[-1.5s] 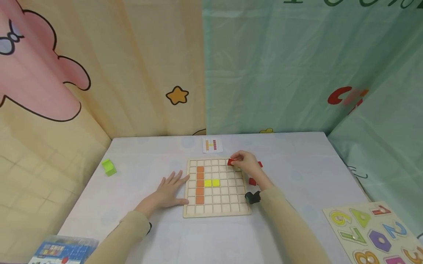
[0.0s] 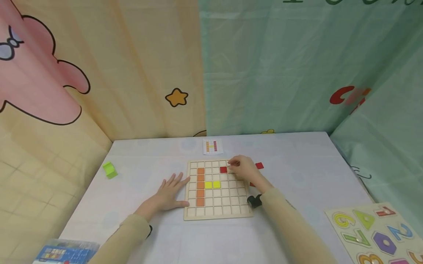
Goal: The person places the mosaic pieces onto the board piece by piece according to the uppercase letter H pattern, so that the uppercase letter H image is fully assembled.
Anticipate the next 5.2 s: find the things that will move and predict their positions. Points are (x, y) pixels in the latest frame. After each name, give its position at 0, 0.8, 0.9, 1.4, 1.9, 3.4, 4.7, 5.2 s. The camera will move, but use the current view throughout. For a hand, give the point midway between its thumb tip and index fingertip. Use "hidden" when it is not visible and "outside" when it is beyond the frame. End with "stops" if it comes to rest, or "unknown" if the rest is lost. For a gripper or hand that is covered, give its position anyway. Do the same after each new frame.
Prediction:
red square tile: (262, 184) (262, 184) (262, 184) (262, 184) (262, 184) (232, 172) (224, 177) (223, 177)
right hand: (228, 166) (262, 178) (262, 179) (260, 182) (260, 186) (230, 171) (223, 175) (246, 172)

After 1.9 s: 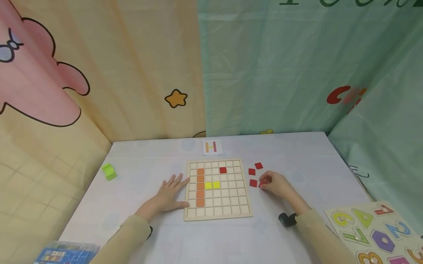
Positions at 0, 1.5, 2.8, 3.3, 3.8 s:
red square tile: (262, 183) (232, 172) (224, 177) stops
right hand: (260, 185) (229, 171) (223, 175) (245, 171) (254, 178)

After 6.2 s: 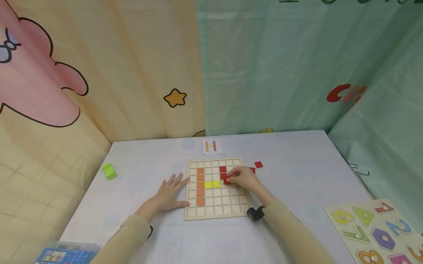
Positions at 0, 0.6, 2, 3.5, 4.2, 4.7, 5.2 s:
red square tile: (252, 170) (252, 170) (252, 170) (245, 174) (226, 187) (225, 191) (225, 192)
right hand: (225, 179) (222, 183) (255, 166) (244, 175) (225, 188) (224, 191) (223, 192)

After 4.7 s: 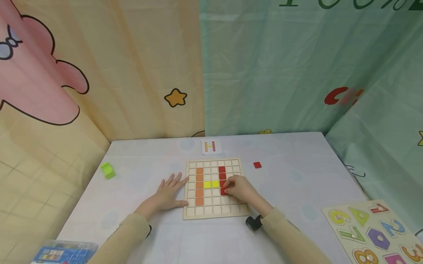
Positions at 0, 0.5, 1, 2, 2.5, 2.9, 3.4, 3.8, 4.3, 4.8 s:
red square tile: (257, 165) (257, 165) (257, 165) (257, 165) (257, 165) (257, 165) (257, 164) (258, 165) (254, 169) (230, 190)
right hand: (223, 191) (222, 192) (223, 193) (231, 181) (258, 160) (259, 159) (256, 163) (256, 167) (253, 171) (230, 190)

